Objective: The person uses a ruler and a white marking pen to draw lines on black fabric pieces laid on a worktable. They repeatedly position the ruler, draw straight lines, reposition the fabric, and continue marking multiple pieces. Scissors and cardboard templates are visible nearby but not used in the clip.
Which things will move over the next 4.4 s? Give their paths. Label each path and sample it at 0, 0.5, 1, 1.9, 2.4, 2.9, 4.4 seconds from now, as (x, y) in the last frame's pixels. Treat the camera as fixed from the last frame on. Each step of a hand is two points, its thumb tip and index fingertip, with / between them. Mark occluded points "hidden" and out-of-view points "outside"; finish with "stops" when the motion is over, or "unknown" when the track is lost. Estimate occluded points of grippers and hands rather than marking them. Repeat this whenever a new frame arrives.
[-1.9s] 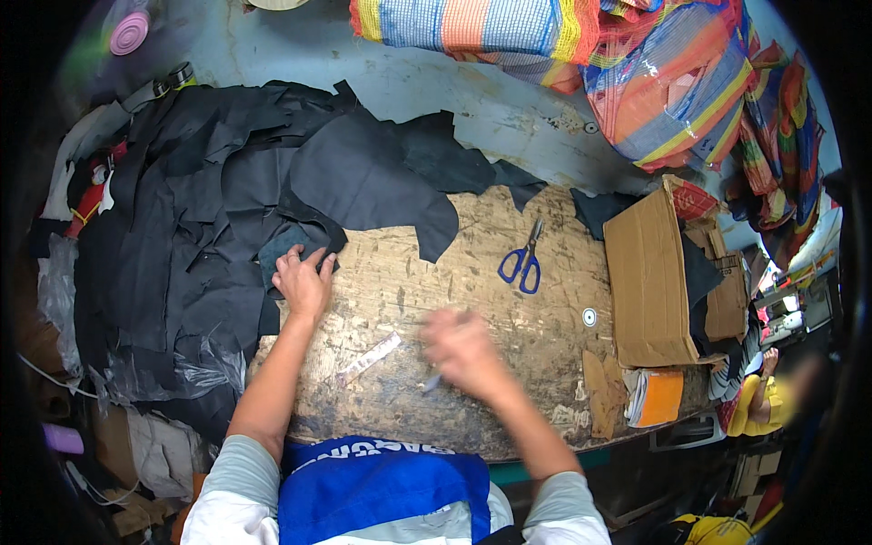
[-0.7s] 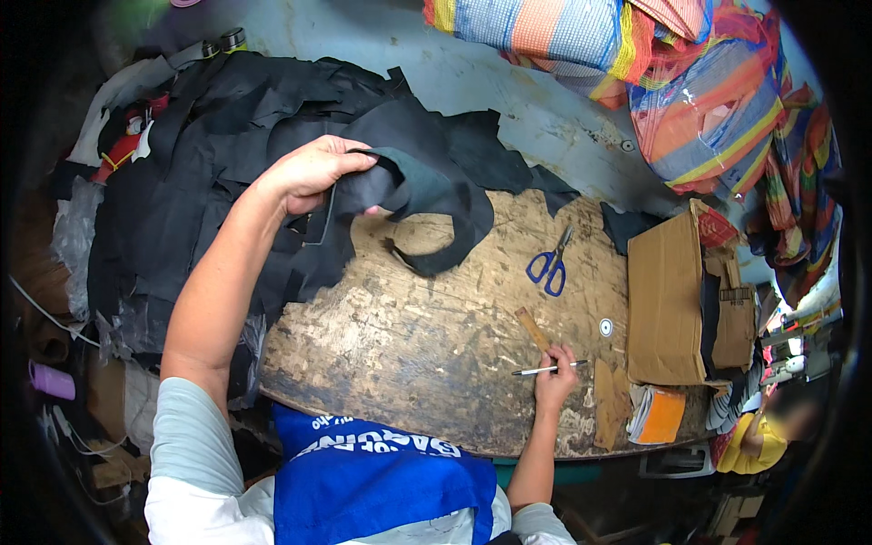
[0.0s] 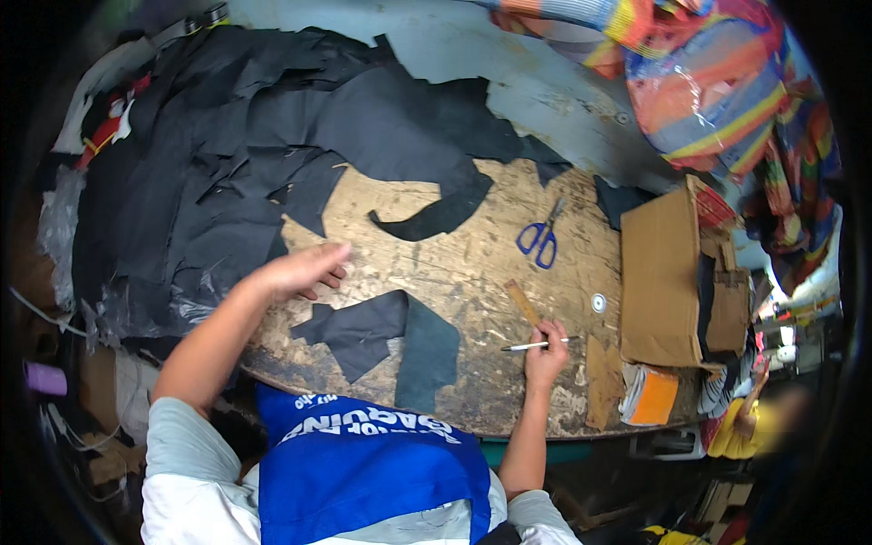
white marking pen: (540, 345) (547, 344) (542, 344) (472, 348) (454, 332) (480, 333) (427, 324)
brown and white ruler strip: (525, 304) (527, 305) (526, 306) (431, 325) (409, 329) (414, 334) (393, 328)
black fabric piece with rounded edge and pointed tail: (255, 229) (255, 229) (253, 218) (418, 334) (414, 323) (422, 324) (420, 312)
black fabric piece with teal underside: (388, 338) (435, 286) (387, 200) stops
left hand: (350, 246)/(342, 253) (398, 238)/(394, 225) (251, 200)/(243, 193) (396, 405)/(406, 393) (409, 408)/(414, 396) (407, 378)/(421, 357) (414, 397)/(426, 363)
right hand: (536, 332)/(541, 327) (541, 331)/(545, 328) (538, 333)/(541, 328) (456, 335)/(465, 320) (435, 332)/(439, 321) (464, 318)/(468, 313) (405, 323)/(409, 320)

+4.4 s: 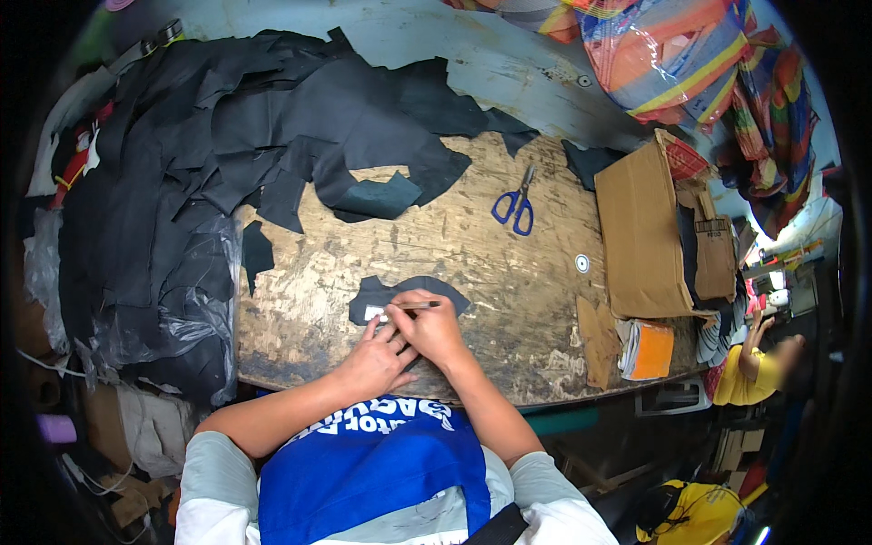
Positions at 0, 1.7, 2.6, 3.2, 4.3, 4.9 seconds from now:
white marking pen: (414, 305) (483, 347) (473, 324) (486, 334) (497, 327) (429, 298)
brown and white ruler strip: (381, 313) (413, 320) (419, 302) (404, 319) (420, 299) (400, 299)
left hand: (413, 380)/(419, 345) (437, 338)/(419, 318) (438, 366)/(427, 319) (422, 387)/(411, 339) (441, 367)/(429, 317) (433, 373)/(422, 328)
right hand: (393, 306)/(396, 304) (457, 332)/(459, 325) (460, 310)/(462, 298) (458, 323)/(461, 320) (467, 311)/(469, 311) (399, 298)/(401, 296)

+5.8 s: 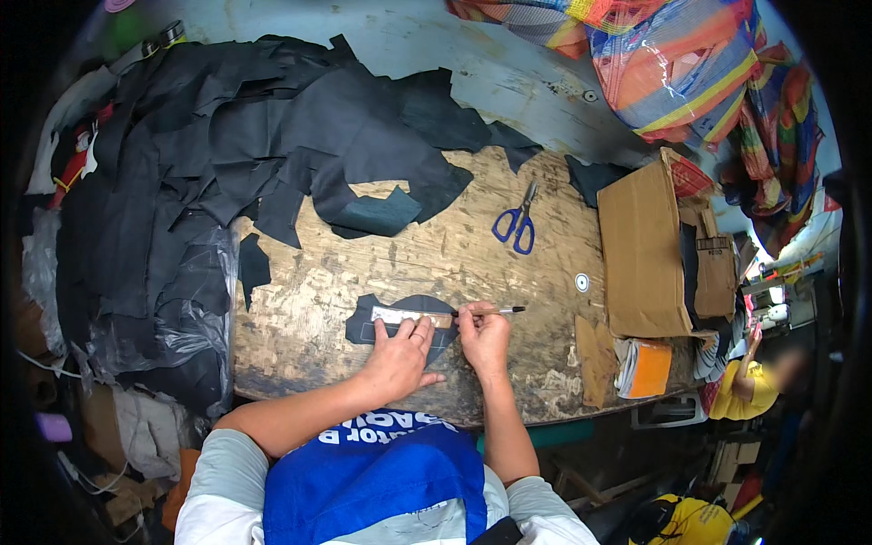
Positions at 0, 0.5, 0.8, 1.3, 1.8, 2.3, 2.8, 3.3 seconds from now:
white marking pen: (490, 312) (444, 327) (406, 328) (420, 329) (478, 327) (483, 350) (425, 326) (440, 315)
brown and white ruler strip: (411, 317) (422, 318) (422, 319) (419, 318) (423, 319) (390, 359) (376, 352) (386, 356)
left hand: (440, 377)/(426, 326) (436, 292)/(424, 293) (429, 271)/(416, 283) (428, 274)/(411, 289) (433, 300)/(418, 293) (386, 403)/(388, 369) stops
right hand: (458, 307)/(461, 309) (417, 327)/(420, 325) (376, 326)/(380, 320) (394, 325)/(397, 321) (462, 320)/(463, 323) (455, 333)/(454, 335) (398, 315)/(400, 314) (404, 311)/(405, 314)

